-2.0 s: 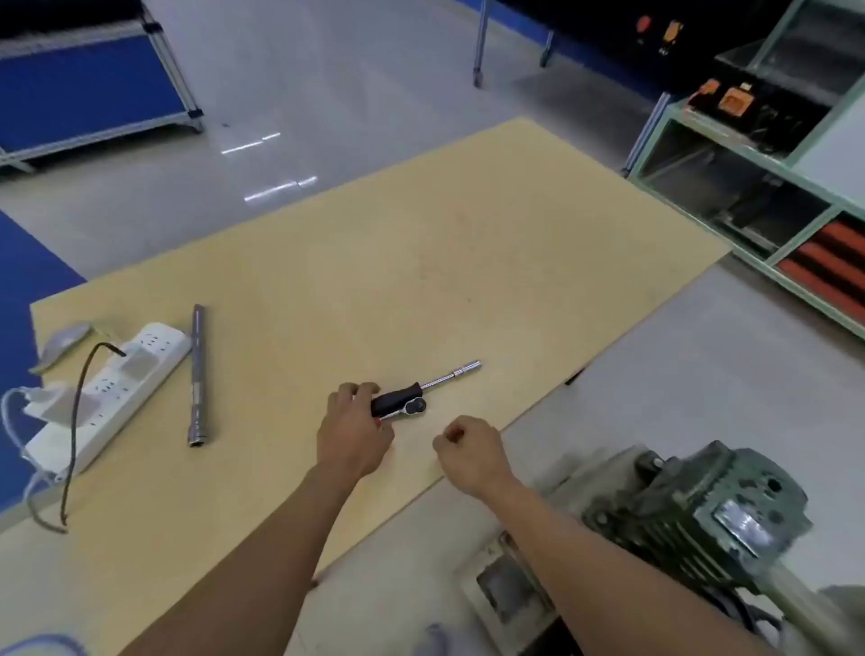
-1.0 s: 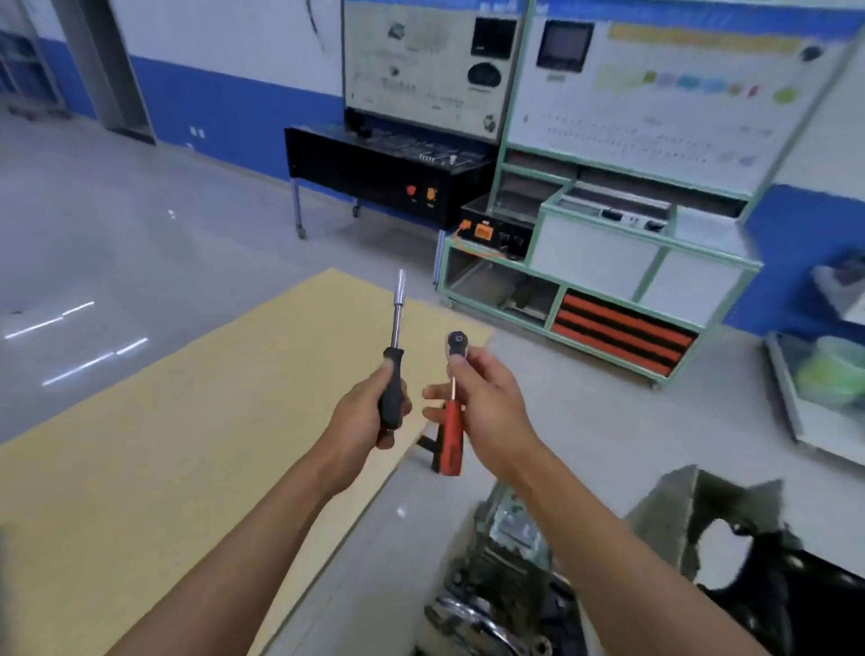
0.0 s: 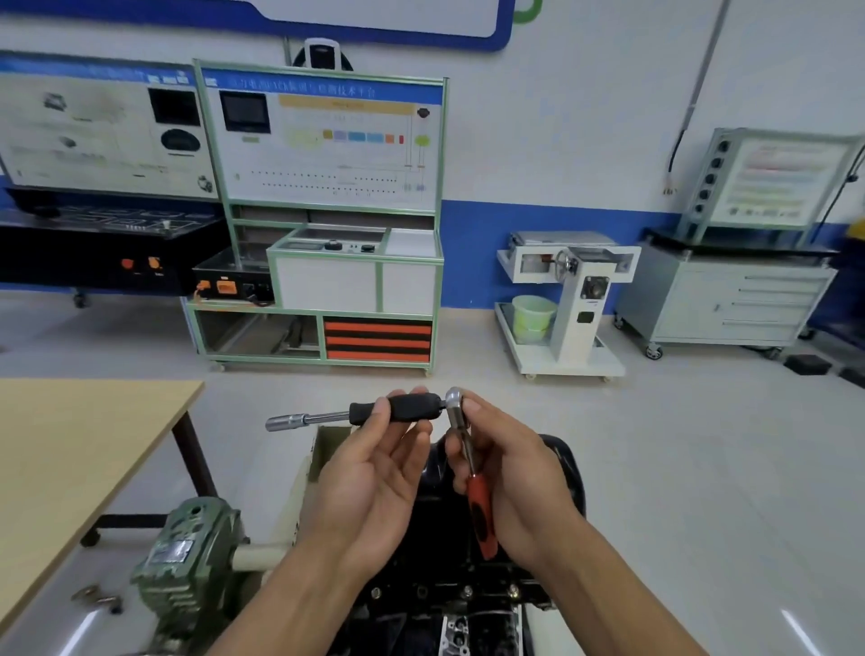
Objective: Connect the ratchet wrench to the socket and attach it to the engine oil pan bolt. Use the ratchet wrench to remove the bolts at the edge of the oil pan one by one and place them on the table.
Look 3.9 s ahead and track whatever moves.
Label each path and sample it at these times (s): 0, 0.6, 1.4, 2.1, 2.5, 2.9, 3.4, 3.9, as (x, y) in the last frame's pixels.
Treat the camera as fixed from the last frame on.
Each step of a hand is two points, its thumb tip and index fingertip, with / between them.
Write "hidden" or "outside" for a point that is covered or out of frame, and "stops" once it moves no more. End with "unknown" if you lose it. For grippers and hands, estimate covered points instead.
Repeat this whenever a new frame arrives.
red-handled ratchet wrench: (474, 472) (412, 504) (382, 546) (378, 528) (369, 575) (371, 570) (359, 595) (374, 499)
black-handled socket driver: (355, 414) (301, 474) (249, 523) (318, 549) (304, 558) (312, 549) stops
left hand: (388, 402)/(416, 392) (331, 450)/(359, 457) (305, 487)/(331, 499) (303, 504)/(303, 510) (328, 561)/(339, 549) (333, 552)/(341, 541) (324, 555)/(327, 552) (336, 556)/(329, 560)
right hand: (460, 404)/(436, 406) (377, 456)/(358, 442) (358, 502)/(346, 485) (319, 535)/(334, 519) (318, 539)/(297, 541) (320, 516)/(304, 518) (297, 526)/(316, 543) (298, 550)/(335, 523)

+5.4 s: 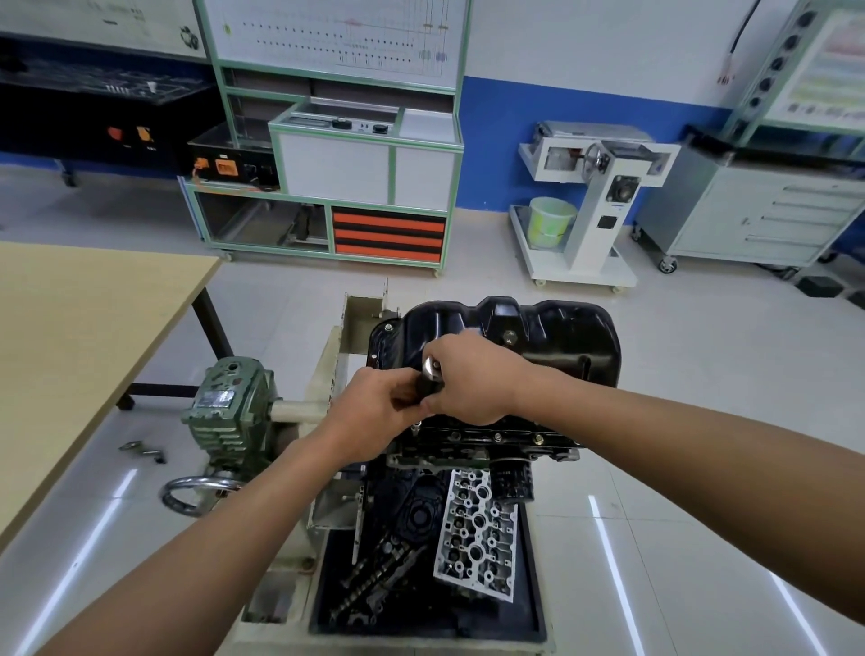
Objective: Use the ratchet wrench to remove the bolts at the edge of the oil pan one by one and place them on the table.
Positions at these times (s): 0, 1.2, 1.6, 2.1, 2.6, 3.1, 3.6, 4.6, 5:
red-handled ratchet wrench: (459, 372) (487, 406) (457, 329) (556, 369) (592, 419) (579, 362) (587, 368) (621, 427) (637, 370)
black-handled socket driver: (423, 395) (419, 397) (421, 398) (515, 397) (515, 402) (512, 408) (519, 403) (564, 402) (565, 412)
left hand: (435, 406)/(442, 392) (436, 397)/(430, 406) (443, 404)/(427, 415) (534, 405)/(522, 417) (538, 410)/(520, 409) (536, 425)/(524, 427) (540, 410)/(520, 419) (577, 405)/(581, 412) (594, 424)/(571, 428)
right hand: (421, 404)/(437, 381) (398, 397)/(439, 395) (411, 404)/(431, 368) (513, 382)/(557, 399) (520, 386)/(545, 395) (525, 418)/(540, 393) (530, 403)/(546, 388) (563, 392)/(580, 391) (589, 413)/(608, 399)

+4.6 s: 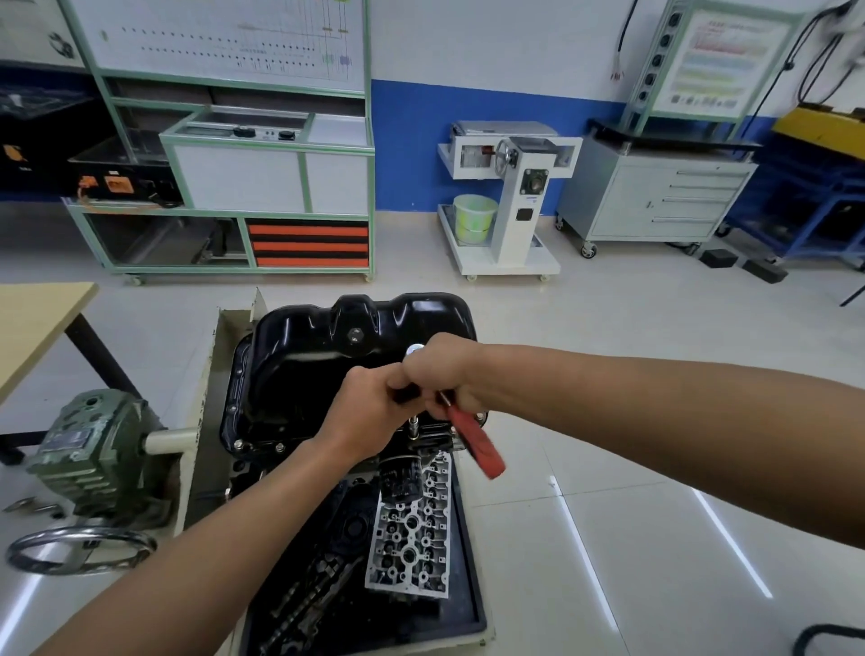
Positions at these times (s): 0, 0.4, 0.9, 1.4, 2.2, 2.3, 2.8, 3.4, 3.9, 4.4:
red-handled ratchet wrench: (457, 413) (470, 354) (465, 358) (462, 357) (512, 407) (511, 408) (505, 335) (503, 312) (519, 335) (546, 327)
black-handled socket driver: (412, 395) (416, 405) (416, 394) (429, 395) (464, 387) (463, 388) (462, 392) (478, 380) (489, 369) (499, 377)
left hand: (429, 396)/(426, 403) (445, 413)/(421, 420) (439, 400)/(435, 401) (441, 398)/(439, 402) (481, 388)/(486, 395) (482, 389)/(483, 400) (481, 396)/(470, 411) (494, 391)/(492, 401) (500, 377)/(501, 377) (519, 386)/(505, 392)
right hand: (404, 385)/(412, 383) (430, 403)/(443, 387) (430, 394)/(451, 386) (422, 392)/(456, 381) (457, 373)/(465, 373) (452, 372)/(467, 376) (462, 394)/(469, 370) (481, 393)/(470, 364) (495, 363)/(499, 351) (506, 385)/(516, 367)

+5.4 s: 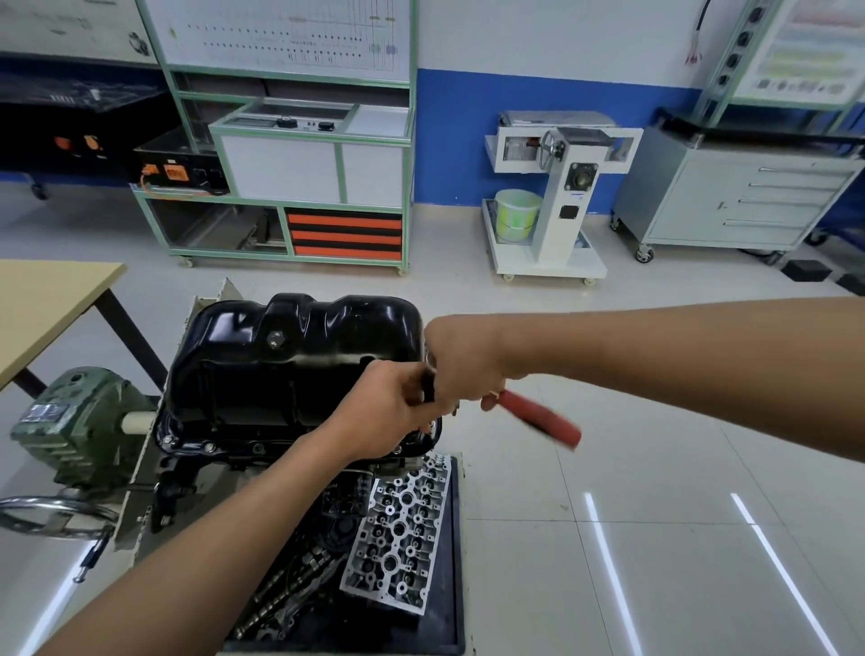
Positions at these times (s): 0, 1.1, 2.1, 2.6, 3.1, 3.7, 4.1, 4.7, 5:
red-handled ratchet wrench: (503, 398) (500, 364) (472, 321) (503, 369) (447, 288) (442, 285) (481, 377) (479, 261) (481, 271)
black-handled socket driver: (428, 392) (436, 351) (432, 359) (438, 359) (433, 359) (435, 355) (434, 352) (441, 309) (439, 312)
left hand: (450, 404)/(449, 398) (452, 359)/(450, 347) (449, 370)/(441, 369) (452, 366)/(450, 366) (449, 367)/(444, 364) (454, 360)/(438, 363) (462, 353)/(455, 361) (460, 316)/(442, 319) (458, 317)/(435, 321)
right hand: (455, 391)/(456, 389) (451, 334)/(468, 332) (454, 315)/(423, 323) (464, 348)/(463, 344) (430, 319)/(418, 326) (445, 305)/(438, 318) (452, 358)/(467, 362) (471, 270)/(453, 271) (463, 286)/(450, 278)

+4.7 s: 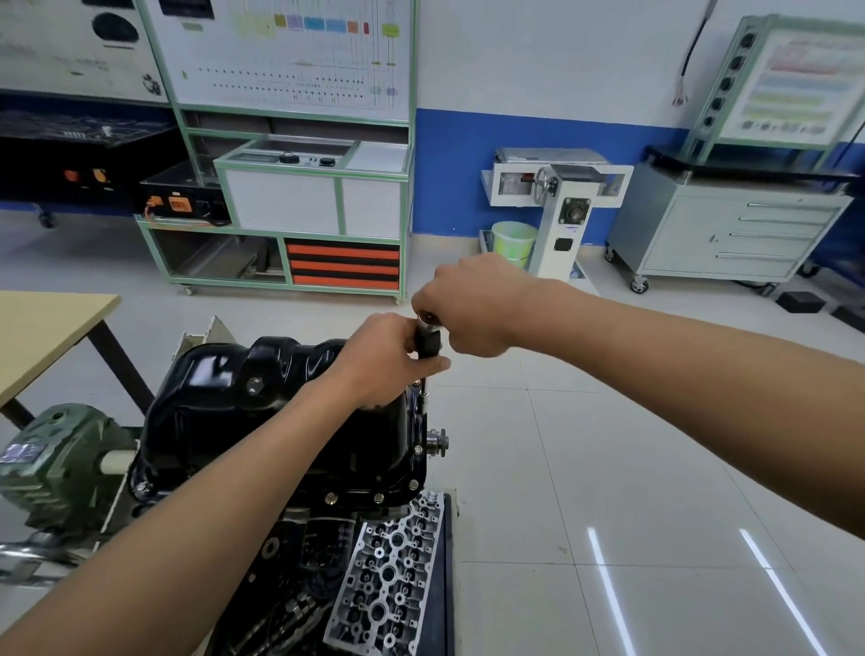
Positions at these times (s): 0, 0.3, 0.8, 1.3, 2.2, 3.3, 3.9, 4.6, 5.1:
red-handled ratchet wrench: (462, 308) (465, 317) (436, 368) (491, 369) (460, 320) (436, 388) (454, 316) (446, 287) (446, 288)
black-handled socket driver: (426, 354) (424, 356) (417, 357) (427, 365) (424, 364) (416, 366) (417, 360) (414, 344) (408, 331)
left hand: (445, 361)/(426, 364) (444, 360)/(420, 365) (410, 338)/(406, 368) (453, 363)/(423, 372) (445, 356)/(421, 358) (441, 354)/(418, 368) (440, 354)/(412, 369) (436, 353)/(423, 345) (430, 338)/(412, 335)
right hand: (453, 318)/(436, 318) (447, 332)/(435, 323) (423, 335)/(430, 337) (459, 356)/(450, 350) (455, 332)/(451, 338) (424, 358)/(448, 364) (452, 321)/(432, 321) (445, 287)/(420, 307) (429, 295)/(412, 289)

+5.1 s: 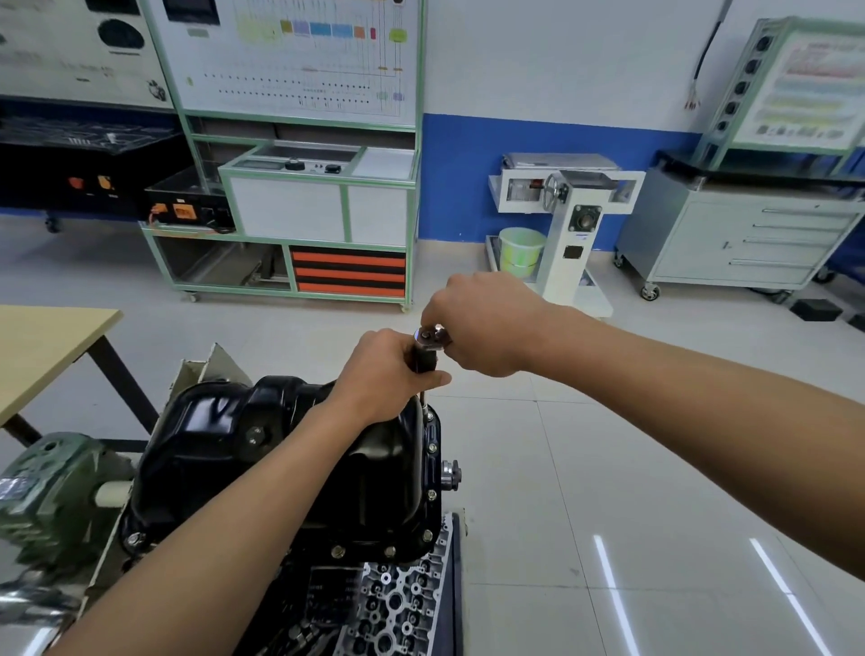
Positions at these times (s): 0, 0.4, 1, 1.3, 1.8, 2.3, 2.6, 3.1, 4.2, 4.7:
red-handled ratchet wrench: (466, 327) (472, 335) (464, 301) (484, 374) (471, 321) (448, 308) (475, 304) (440, 333) (441, 360) (439, 292)
black-handled socket driver: (423, 371) (426, 373) (436, 370) (431, 362) (434, 366) (431, 370) (409, 337) (385, 343) (394, 345) (408, 352)
left hand: (447, 377)/(427, 374) (449, 376)/(412, 387) (455, 371)/(436, 377) (447, 363)/(439, 373) (449, 366)/(433, 376) (444, 376)/(425, 375) (421, 341)/(404, 342) (398, 348)/(380, 346) (410, 353)/(408, 351) (420, 361)/(407, 361)
right hand: (447, 336)/(429, 327) (451, 343)/(448, 335) (461, 320)/(440, 335) (454, 351)/(466, 353) (467, 326)/(463, 332) (451, 319)/(427, 334) (440, 295)/(429, 295) (408, 315)/(412, 316) (413, 333)/(424, 329) (445, 300)/(418, 318)

